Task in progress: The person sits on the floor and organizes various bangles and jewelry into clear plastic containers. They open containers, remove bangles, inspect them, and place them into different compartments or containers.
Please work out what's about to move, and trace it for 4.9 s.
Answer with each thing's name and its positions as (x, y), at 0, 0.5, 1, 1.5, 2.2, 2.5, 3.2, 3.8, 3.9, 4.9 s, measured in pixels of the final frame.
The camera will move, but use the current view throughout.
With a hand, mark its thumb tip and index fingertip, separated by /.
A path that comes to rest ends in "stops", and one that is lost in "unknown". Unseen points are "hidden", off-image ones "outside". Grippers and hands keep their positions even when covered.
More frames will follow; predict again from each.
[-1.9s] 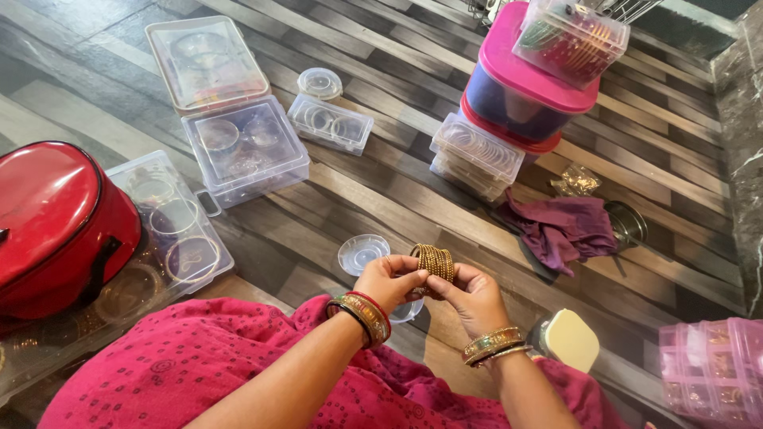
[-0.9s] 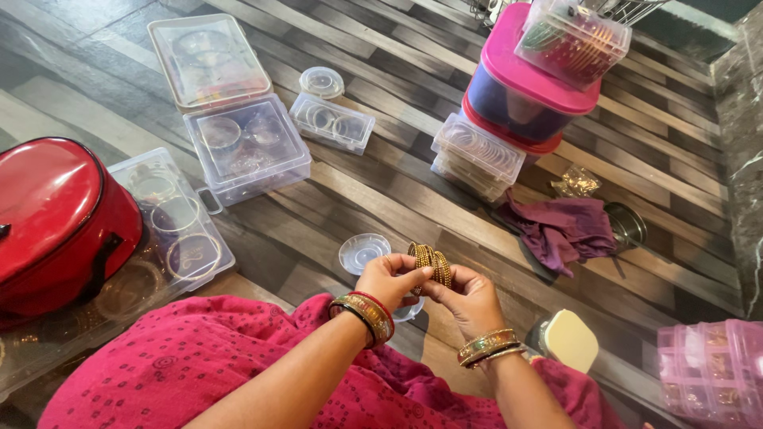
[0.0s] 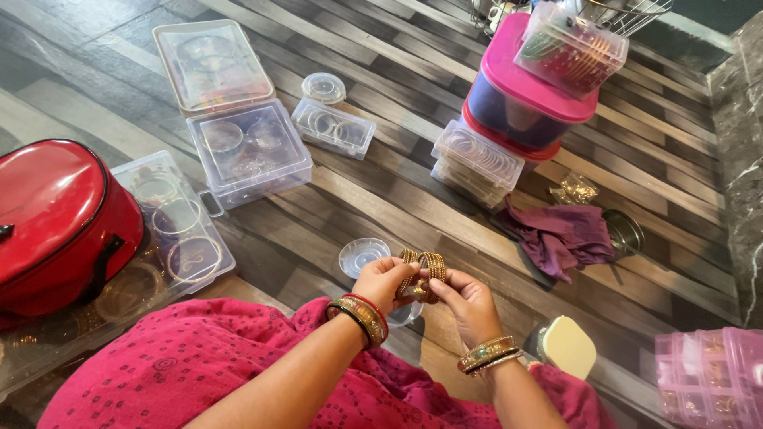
stack of gold bangles: (422, 272) (423, 267) (420, 267) (415, 267) (411, 267) (409, 273) (415, 273) (406, 278) (412, 279) (391, 295)
small round clear container with hinged lid: (402, 307) (402, 307) (402, 307) (402, 307) (402, 307) (402, 307) (402, 307) (402, 307) (402, 307) (394, 291)
left hand: (411, 263)/(411, 267) (423, 270)/(419, 271) (422, 270)/(420, 273) (419, 267)/(421, 268) (415, 269)/(418, 274) (399, 256)/(405, 256) (384, 237)/(429, 268) (390, 246)/(399, 269) (372, 239)/(370, 252) (358, 214)/(363, 233)
right hand: (433, 283)/(423, 273) (429, 287)/(422, 277) (423, 288)/(417, 284) (423, 291)/(417, 283) (423, 286)/(414, 286) (438, 278)/(425, 277) (408, 291)/(406, 283) (407, 294)/(401, 288) (410, 295)/(406, 288) (392, 313)/(390, 288)

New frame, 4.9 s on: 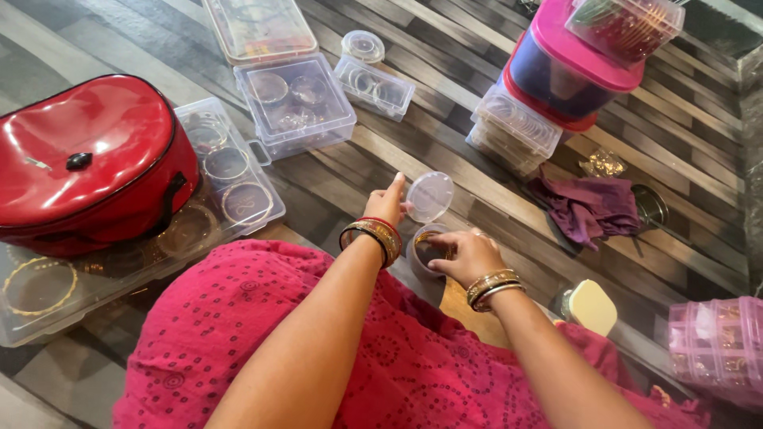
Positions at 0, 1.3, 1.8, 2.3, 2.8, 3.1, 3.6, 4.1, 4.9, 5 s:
stack of gold bangles: (433, 250) (444, 257) (449, 257) (449, 264) (460, 257) (479, 279) (590, 294) hidden hidden hidden
small round clear container with hinged lid: (433, 248) (440, 247) (446, 252) (446, 257) (457, 251) (474, 272) (579, 287) (678, 304) (680, 321) (680, 321)
jar with cream lid: (587, 307) (587, 307) (587, 307) (587, 307) (577, 293) (577, 293) (648, 309) (649, 315) stops
left hand: (401, 171)/(402, 192) (432, 273)/(441, 247) (436, 270)/(450, 248) (440, 260)/(435, 230) (457, 255)/(441, 229) (478, 277)/(461, 251) (590, 291)/(564, 267) (633, 299)/(596, 271) (469, 213)/(448, 189) (442, 204)/(423, 178)
right hand: (433, 267)/(432, 243) (455, 276)/(459, 253) (445, 282)/(468, 255) (435, 283)/(478, 234) (554, 287)/(595, 258) (563, 310)/(588, 269) (639, 301)/(649, 252) (665, 321)/(709, 274) (528, 248)/(548, 199) (500, 239)/(517, 189)

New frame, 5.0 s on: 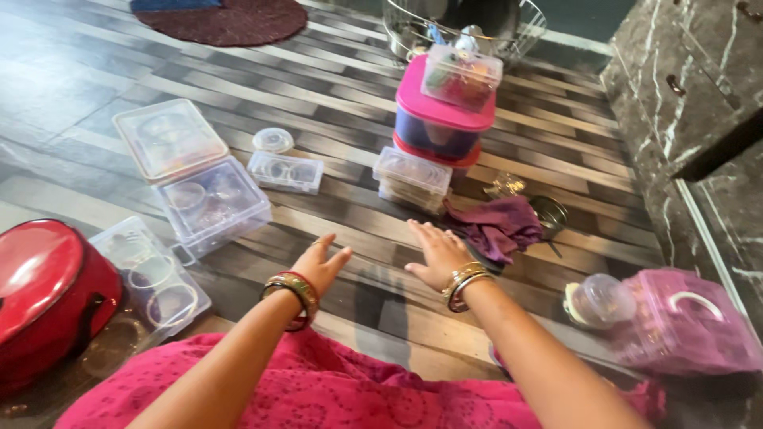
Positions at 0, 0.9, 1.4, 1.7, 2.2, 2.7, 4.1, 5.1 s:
small rectangular clear bangle box: (285, 172) (279, 167) (307, 187) (356, 220) (383, 249) (469, 313) stops
small round clear container with hinged lid: (273, 142) (273, 142) (273, 142) (273, 142) (273, 142) (267, 135) (345, 250) (373, 287)
left hand: (349, 250)/(332, 231) (312, 241)/(279, 208) (303, 246)/(274, 211) (303, 254)/(281, 213) (296, 227)/(288, 190) (288, 172)/(277, 139) (339, 291)/(349, 252) (368, 309)/(377, 255)
right hand: (409, 269)/(413, 221) (304, 211)/(293, 171) (328, 233)/(324, 196) (375, 261)/(375, 232) (350, 259)/(361, 214) (316, 253)/(317, 198) (379, 308)/(378, 264) (383, 307)/(387, 298)

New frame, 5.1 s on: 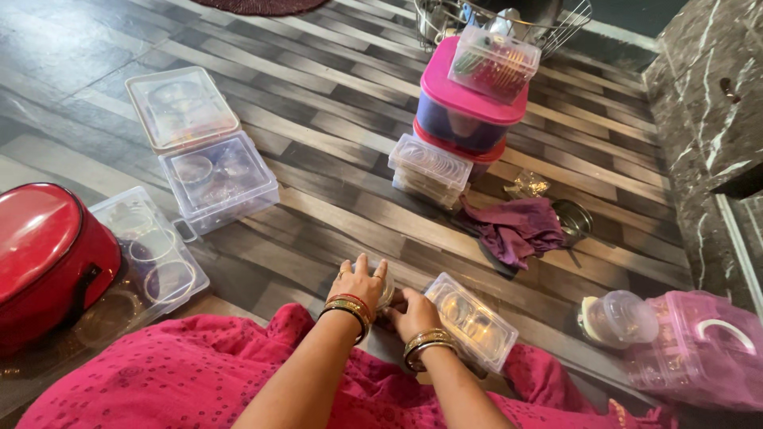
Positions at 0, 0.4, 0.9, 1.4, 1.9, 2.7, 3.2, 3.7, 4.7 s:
small round clear container with hinged lid: (378, 291) (376, 293) (370, 299) (364, 287) (366, 297) (371, 297) (354, 273) (363, 282) (347, 276)
stack of silver bangles: hidden hidden hidden (362, 289) (363, 296) (401, 265) stops
left hand: (371, 313)/(384, 258) (367, 320)/(385, 262) (378, 281)/(367, 239) (329, 258)/(330, 265) (328, 262)/(337, 266) (328, 259)/(339, 264) (291, 233)/(280, 246) (286, 234)/(283, 247) (312, 269)/(301, 256)
right hand: (386, 311)/(391, 302) (382, 312)/(390, 305) (396, 282)/(386, 290) (362, 318)/(362, 300) (363, 316)/(362, 301) (399, 288)/(398, 265) (369, 276)/(367, 286) (396, 275)/(385, 285) (348, 305)/(351, 296)

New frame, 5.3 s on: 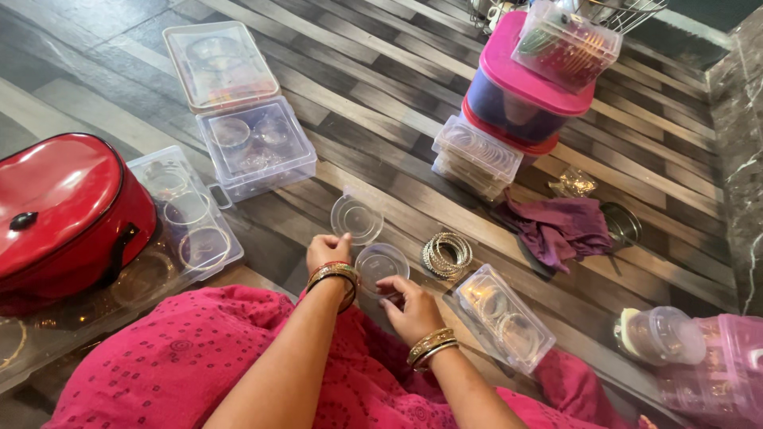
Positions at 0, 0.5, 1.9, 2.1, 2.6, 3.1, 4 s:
small round clear container with hinged lid: (381, 269) (400, 257) (382, 258) stops
stack of silver bangles: (447, 255) (447, 255) (448, 263) (445, 266) (427, 279) (414, 264) (438, 268)
left hand: (347, 237)/(337, 245) (384, 254)/(382, 241) (391, 280)/(385, 265) (407, 274)/(409, 268) (417, 250)/(441, 277) (425, 274)/(430, 272) (441, 293)/(441, 287)
right hand: (382, 301)/(381, 281) (410, 288)/(409, 272) (440, 284)/(447, 273) (440, 280)/(453, 274) (431, 299)/(429, 286) (452, 277)/(442, 272) (459, 275)/(453, 273)

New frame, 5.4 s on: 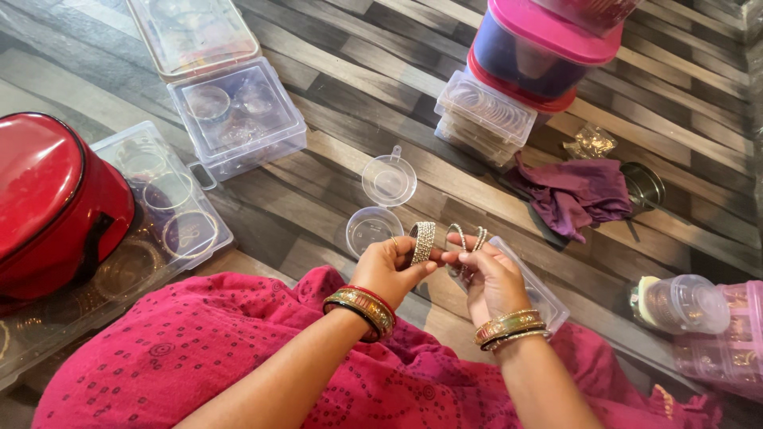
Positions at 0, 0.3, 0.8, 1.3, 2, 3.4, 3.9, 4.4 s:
left hand: (434, 266)/(436, 256) (438, 271)/(435, 261) (436, 263)/(433, 267) (435, 266)/(429, 271) (436, 268)/(430, 265) (433, 267)/(429, 262) (427, 253)/(435, 260) (426, 252)/(434, 260)
right hand: (465, 254)/(455, 240) (449, 246)/(443, 249) (451, 247)/(455, 256) (450, 243)/(447, 251) (446, 244)/(443, 254) (450, 249)/(450, 251) (444, 242)/(441, 251) (461, 247)/(457, 250)

